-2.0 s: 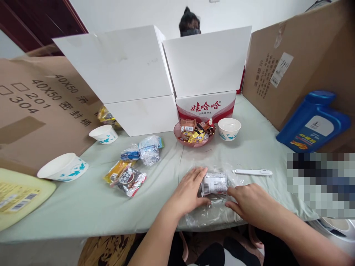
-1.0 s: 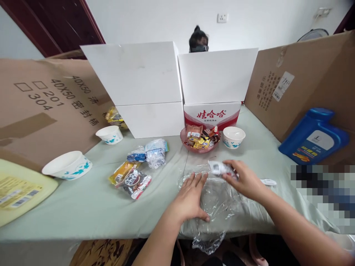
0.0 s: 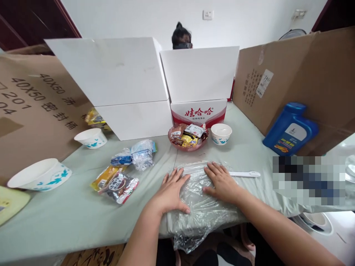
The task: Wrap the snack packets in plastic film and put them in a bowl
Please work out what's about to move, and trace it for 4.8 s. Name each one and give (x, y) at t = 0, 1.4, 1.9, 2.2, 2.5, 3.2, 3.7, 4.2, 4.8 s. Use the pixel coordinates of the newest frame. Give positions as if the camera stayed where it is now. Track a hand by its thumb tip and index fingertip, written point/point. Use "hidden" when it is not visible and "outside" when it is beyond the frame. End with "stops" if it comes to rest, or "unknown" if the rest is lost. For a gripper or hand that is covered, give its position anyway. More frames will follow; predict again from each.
clear plastic film sheet: (200, 201) (204, 194) (194, 185) (195, 185) (195, 186) (196, 186) (197, 196) (199, 204) (210, 197)
left hand: (188, 214)/(190, 176) (191, 207)/(195, 181) (190, 209)/(193, 182) (188, 208)/(194, 181) (186, 204)/(190, 181) (181, 198)/(184, 192) (193, 203)/(194, 209) (194, 196)/(193, 202) (190, 197)/(189, 183)
right hand: (202, 189)/(204, 168) (225, 173)/(230, 169) (234, 158)/(238, 156) (220, 171)/(219, 159) (230, 173)/(219, 165) (222, 172)/(222, 163) (222, 172)/(215, 164) (218, 178)/(213, 173) (229, 161)/(230, 166)

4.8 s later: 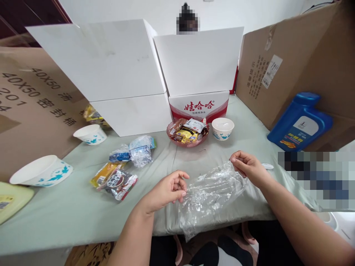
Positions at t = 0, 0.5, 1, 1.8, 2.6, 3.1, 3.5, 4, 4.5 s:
clear plastic film sheet: (210, 196) (209, 199) (204, 189) (205, 179) (202, 181) (205, 183) (199, 185) (196, 184) (200, 179)
left hand: (188, 196)/(188, 180) (183, 191)/(184, 186) (173, 177)/(174, 175) (192, 196)/(196, 179) (187, 196)/(193, 178) (184, 201)/(192, 180) (180, 203)/(188, 178) (175, 209)/(179, 196) (167, 185)/(168, 186)
right hand: (230, 159)/(232, 163) (232, 164)/(233, 168) (232, 168)/(234, 170) (227, 169)/(226, 162) (232, 194)/(218, 176) (236, 188)/(235, 185) (212, 204)/(207, 174) (224, 211)/(217, 194) (235, 183)/(233, 185)

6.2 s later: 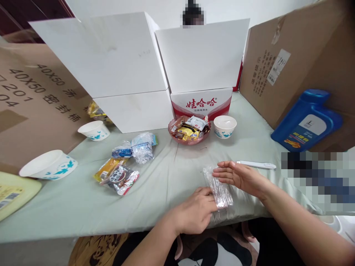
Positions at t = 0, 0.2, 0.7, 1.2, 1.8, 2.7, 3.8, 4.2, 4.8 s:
clear plastic film sheet: (219, 188) (218, 188) (214, 185) (211, 185) (215, 184) (209, 182) (220, 117) (218, 124) (222, 123)
brown and red snack packet: (122, 179) (122, 179) (122, 179) (122, 179) (122, 179) (122, 179) (184, 174) (181, 174) (194, 176)
clear plastic film sheet: (120, 180) (120, 180) (120, 180) (120, 180) (120, 180) (120, 180) (184, 175) (181, 175) (189, 172)
white utility knife: (257, 165) (257, 165) (257, 165) (257, 165) (257, 165) (257, 165) (257, 165) (257, 165) (241, 162)
left hand: (211, 216)/(231, 211) (214, 221)/(229, 208) (206, 209)/(218, 198) (199, 194)/(210, 198) (205, 198)/(216, 184) (202, 187)/(208, 186) (185, 174)/(185, 161) (185, 176)/(180, 163) (197, 181)/(193, 166)
right hand: (229, 162)/(220, 166) (222, 162)/(216, 163) (212, 183)/(206, 179) (215, 207)/(213, 198) (219, 175)/(217, 176) (216, 183)/(209, 184) (221, 120)/(221, 118) (214, 132)/(218, 125) (240, 164)/(234, 162)

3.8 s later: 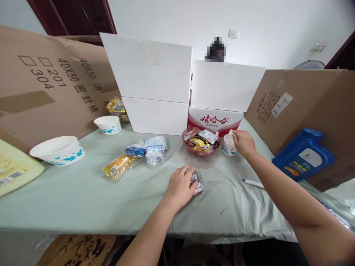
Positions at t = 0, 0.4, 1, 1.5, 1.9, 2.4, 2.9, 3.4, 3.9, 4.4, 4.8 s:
brown and red snack packet: (195, 183) (192, 182) (204, 185) (203, 190) (210, 199) (215, 200) (208, 189) (212, 188) (209, 188) (207, 190) (212, 176)
clear plastic film sheet: (196, 183) (194, 182) (204, 180) (203, 187) (213, 197) (218, 198) (204, 189) (214, 188) (212, 201) (210, 209) (214, 207)
white utility knife: (255, 184) (255, 184) (245, 181) (250, 185) (254, 189) (262, 196) stops
left hand: (194, 182)/(195, 170) (195, 185)/(191, 170) (207, 191)/(203, 176) (198, 180)/(202, 171) (210, 204)/(212, 200) (209, 188)/(211, 190) (175, 178)/(178, 177) (210, 191)/(214, 191) (200, 210)/(199, 200) (203, 215)/(204, 177) (200, 221)/(200, 171)
right hand: (232, 138)/(232, 136) (224, 147)/(226, 142) (246, 182)/(239, 179) (216, 196)/(207, 192) (222, 194)/(215, 190) (227, 193)/(224, 184) (240, 182)/(240, 178) (225, 197)/(216, 181) (228, 204)/(232, 201) (216, 201)/(208, 187) (218, 179)/(212, 170)

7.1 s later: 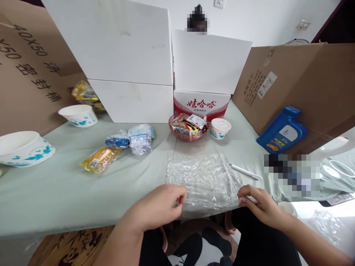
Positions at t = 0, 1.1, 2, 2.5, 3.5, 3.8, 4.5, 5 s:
clear plastic film sheet: (204, 185) (199, 179) (202, 175) (206, 174) (203, 172) (206, 171) (219, 175) (216, 174)
left hand: (176, 204)/(180, 207) (167, 166)/(166, 158) (194, 182)/(191, 162) (175, 191)/(178, 192) (175, 163)/(173, 163) (181, 163)/(182, 163) (213, 200)/(229, 195) (213, 200)/(225, 192)
right hand: (242, 195)/(238, 198) (222, 167)/(222, 166) (215, 190)/(210, 168) (235, 189)/(234, 192) (228, 169)/(229, 168) (229, 169)/(229, 172) (242, 160)/(224, 160) (223, 162)/(216, 156)

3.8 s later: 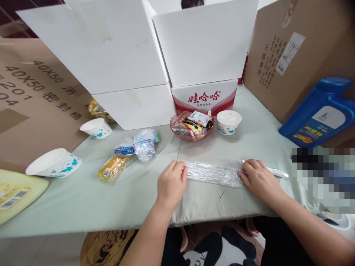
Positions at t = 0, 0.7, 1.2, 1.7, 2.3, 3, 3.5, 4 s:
clear plastic film sheet: (213, 174) (226, 182) (223, 179) (225, 194) (218, 189) (216, 188) (211, 184) (215, 185)
left hand: (184, 168)/(186, 167) (222, 210)/(241, 205) (222, 210)/(237, 201) (219, 209)/(218, 217) (213, 198)/(214, 178) (209, 200)/(215, 183) (206, 202)/(208, 191) (197, 197)/(211, 197)
right hand: (241, 171)/(242, 173) (254, 165)/(231, 164) (231, 165)/(223, 158) (225, 173)/(221, 165) (224, 174)/(219, 172) (224, 170)/(220, 170) (216, 191)/(210, 178) (223, 206)/(217, 210)

